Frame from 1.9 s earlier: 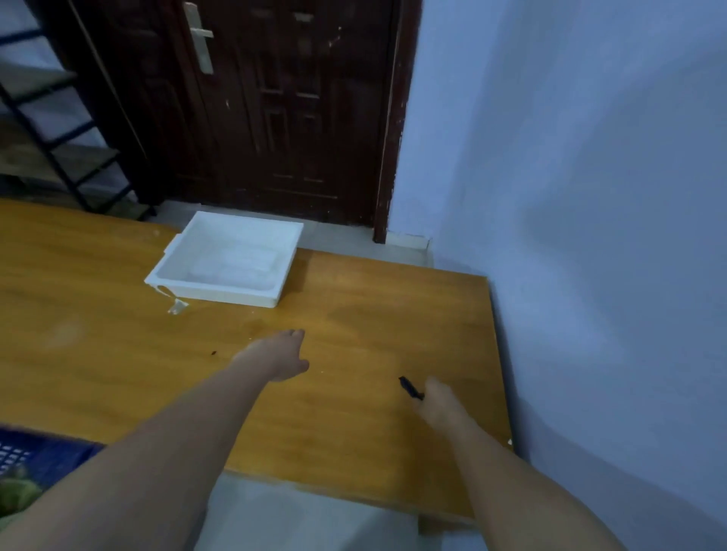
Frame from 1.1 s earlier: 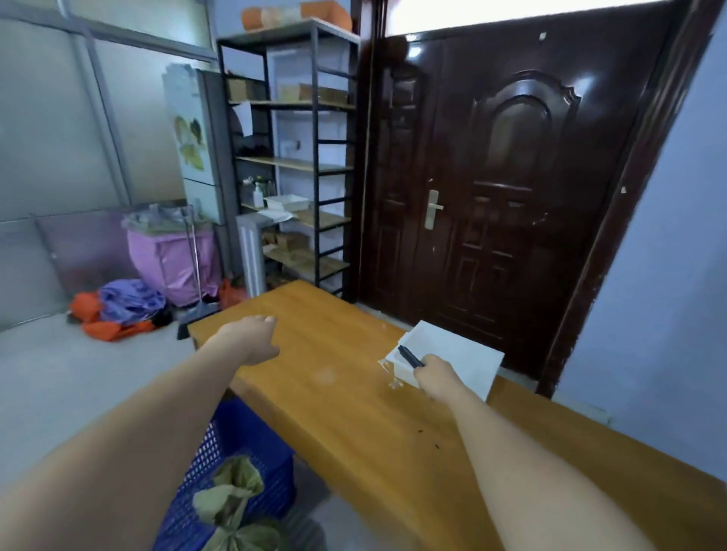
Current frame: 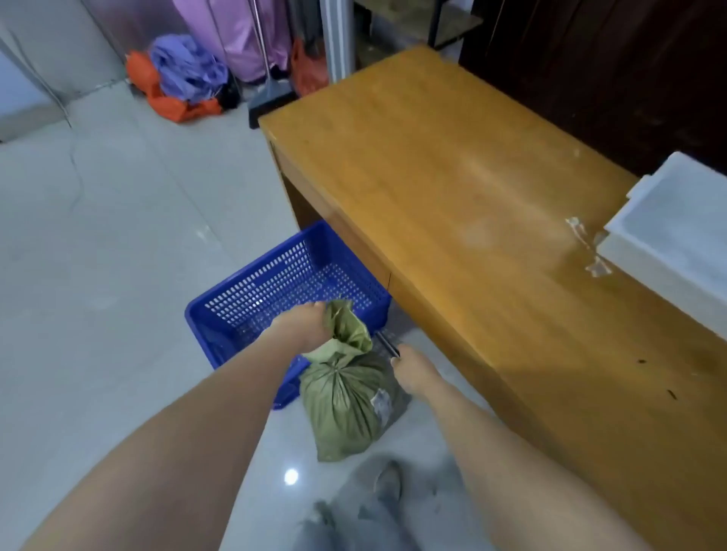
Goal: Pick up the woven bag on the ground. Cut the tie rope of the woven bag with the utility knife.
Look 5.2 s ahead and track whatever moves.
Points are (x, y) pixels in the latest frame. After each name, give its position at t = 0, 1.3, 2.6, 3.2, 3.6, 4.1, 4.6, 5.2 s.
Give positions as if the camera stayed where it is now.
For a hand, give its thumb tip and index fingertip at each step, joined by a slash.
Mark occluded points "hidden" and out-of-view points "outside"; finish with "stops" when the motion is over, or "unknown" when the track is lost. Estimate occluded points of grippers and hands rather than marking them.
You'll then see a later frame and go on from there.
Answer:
black utility knife: (390, 347) (360, 369) (349, 381) stops
left hand: (331, 324)/(320, 307) (338, 372)/(330, 358) (340, 383)/(343, 385) (339, 383)/(341, 382) (337, 383)/(341, 381) (334, 387)/(341, 383) (334, 385)/(335, 377) (346, 389)/(346, 379)
right hand: (393, 357)/(394, 359) (358, 372)/(361, 388) (350, 381)/(349, 381) stops

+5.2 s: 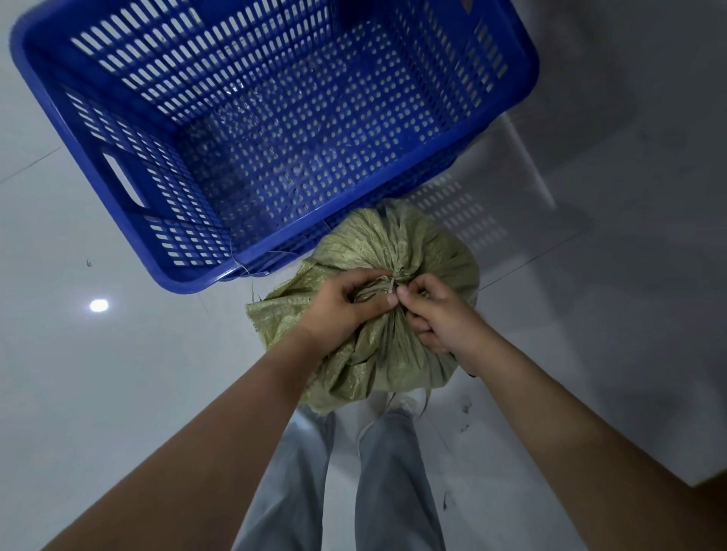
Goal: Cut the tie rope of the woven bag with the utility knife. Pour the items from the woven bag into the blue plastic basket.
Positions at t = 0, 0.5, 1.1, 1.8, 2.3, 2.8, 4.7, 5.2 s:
black utility knife: (402, 290) (406, 296) (409, 297) (379, 206) (450, 294) (470, 286) hidden hidden
green woven bag: (377, 304) (382, 304) (382, 304) (364, 310) (353, 300) (369, 301) hidden hidden
left hand: (394, 297)/(395, 272) (398, 300)/(397, 268) (397, 299)/(396, 264) (370, 302)/(365, 283) (374, 287)/(357, 272) (440, 276)/(384, 238) unknown
right hand: (395, 285)/(410, 297) (405, 295)/(410, 299) (407, 298)/(414, 301) (374, 212)/(383, 222) (424, 253)/(431, 269) (470, 273)/(458, 253) unknown

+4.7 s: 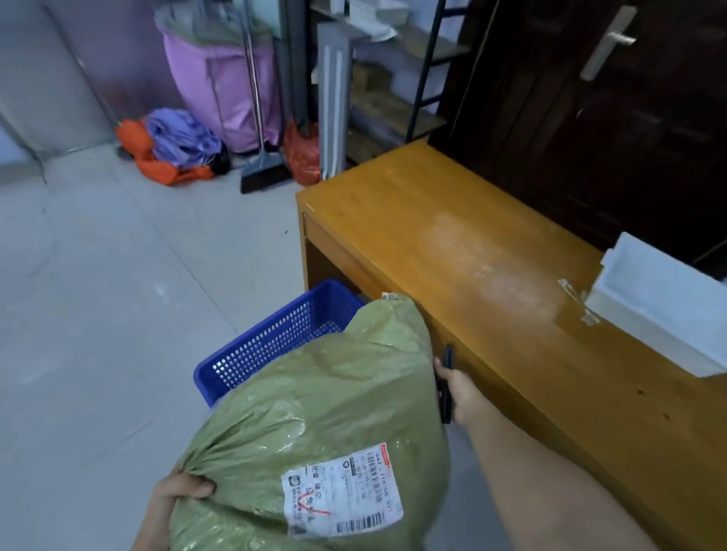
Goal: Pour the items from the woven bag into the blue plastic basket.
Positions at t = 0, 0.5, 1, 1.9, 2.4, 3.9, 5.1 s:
black utility knife: (446, 384) (468, 259) (406, 168) (335, 146) (313, 171) (314, 200) (327, 98)
green woven bag: (324, 437) (354, 378) (337, 306) (310, 256) (272, 261) (278, 239) (255, 205)
right hand: (428, 357)/(421, 375) (438, 260)/(461, 258) (380, 185)/(401, 171) (312, 164)/(331, 150) (296, 190)/(308, 178) (299, 222)/(316, 209) (303, 118)/(333, 109)

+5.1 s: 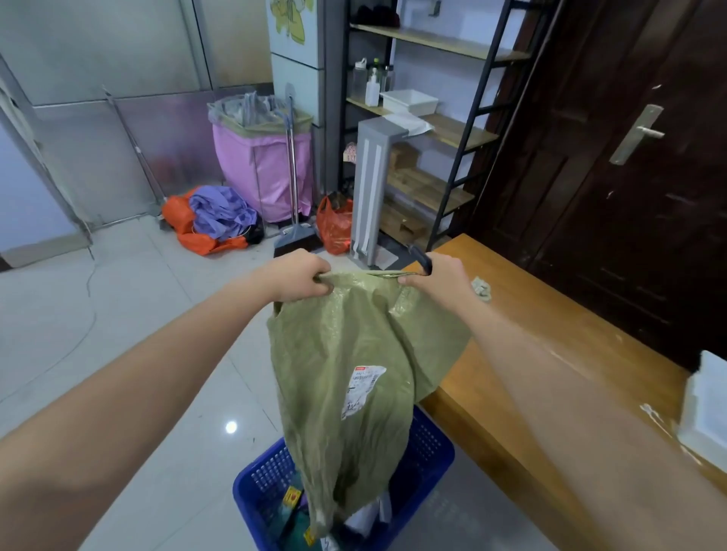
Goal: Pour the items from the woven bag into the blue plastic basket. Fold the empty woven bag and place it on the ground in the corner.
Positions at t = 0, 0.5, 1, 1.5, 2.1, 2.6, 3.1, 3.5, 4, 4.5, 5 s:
black utility knife: (424, 262) (452, 271) (469, 244) (380, 207) (477, 211) hidden hidden hidden hidden hidden hidden
green woven bag: (352, 375) (345, 348) (367, 338) (379, 361) (338, 329) (521, 515) hidden hidden hidden hidden hidden
left hand: (330, 287)/(310, 283) (339, 258)/(333, 264) (296, 260)/(275, 267) (368, 179)/(390, 230) (360, 253)/(387, 177) (622, 419)/(648, 371) unknown
right hand: (397, 278)/(431, 275) (442, 298)/(456, 287) (455, 262)/(475, 259) (344, 216)/(360, 235) (445, 261)/(451, 239) outside unknown

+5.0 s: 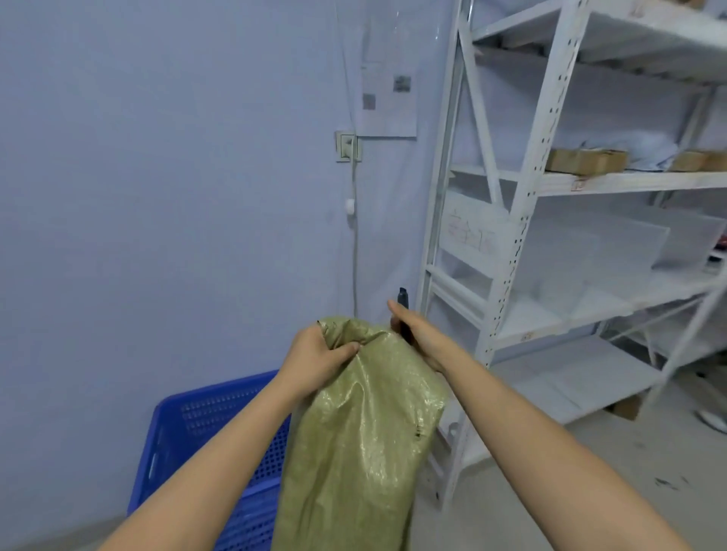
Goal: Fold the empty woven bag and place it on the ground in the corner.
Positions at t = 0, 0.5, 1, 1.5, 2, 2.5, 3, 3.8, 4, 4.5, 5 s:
black utility knife: (404, 315) (439, 278) (441, 244) (415, 262) (409, 277) (414, 326) (418, 373) (418, 396) (420, 392) (412, 407) hidden
green woven bag: (361, 437) (404, 352) (425, 318) (403, 313) (397, 319) (412, 366) (402, 403) (408, 429) (398, 420) (386, 414) (388, 426)
left hand: (359, 344)/(366, 339) (406, 283)/(403, 276) (414, 290)/(412, 285) (381, 276)/(386, 278) (379, 286)/(358, 278) (391, 347)/(381, 332) (390, 384)/(386, 385) (390, 398)/(376, 409) (391, 421)/(369, 409) (383, 409)/(384, 426) (380, 418)/(385, 424)
right hand: (379, 304)/(394, 329) (434, 306)/(437, 300) (426, 257)/(437, 257) (403, 267)/(399, 270) (398, 285)/(399, 289) (410, 346)/(410, 353) (406, 370)/(409, 379) (406, 403)/(409, 404) (404, 395)/(414, 396) (401, 405)/(399, 415) (405, 425)/(400, 436)

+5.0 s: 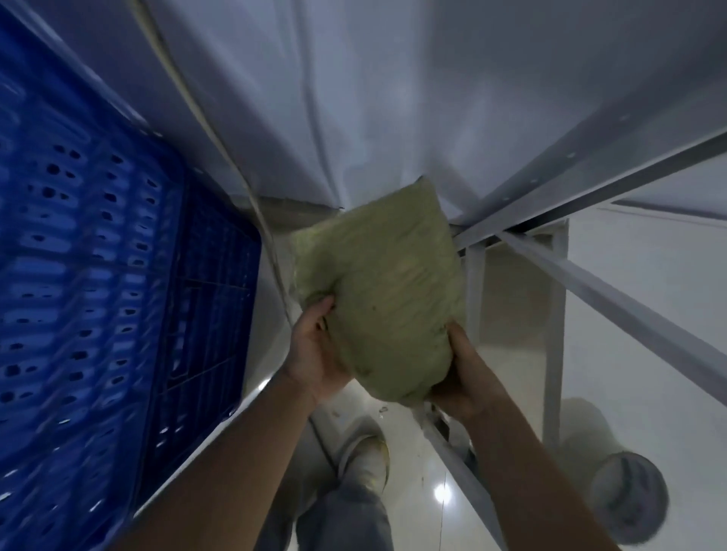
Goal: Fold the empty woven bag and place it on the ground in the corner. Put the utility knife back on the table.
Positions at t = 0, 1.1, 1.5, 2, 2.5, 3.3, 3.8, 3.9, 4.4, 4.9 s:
black utility knife: hidden (404, 345) (400, 315) (400, 307) (423, 332) hidden hidden hidden hidden hidden
left hand: (348, 286)/(375, 283) (390, 329)/(396, 296) (382, 325)/(394, 297) (379, 317)/(398, 291) (347, 323)/(379, 285) unknown
right hand: (442, 315)/(407, 325) (397, 337)/(400, 341) (400, 325)/(407, 324) (396, 315)/(406, 316) (414, 349)/(424, 341) unknown

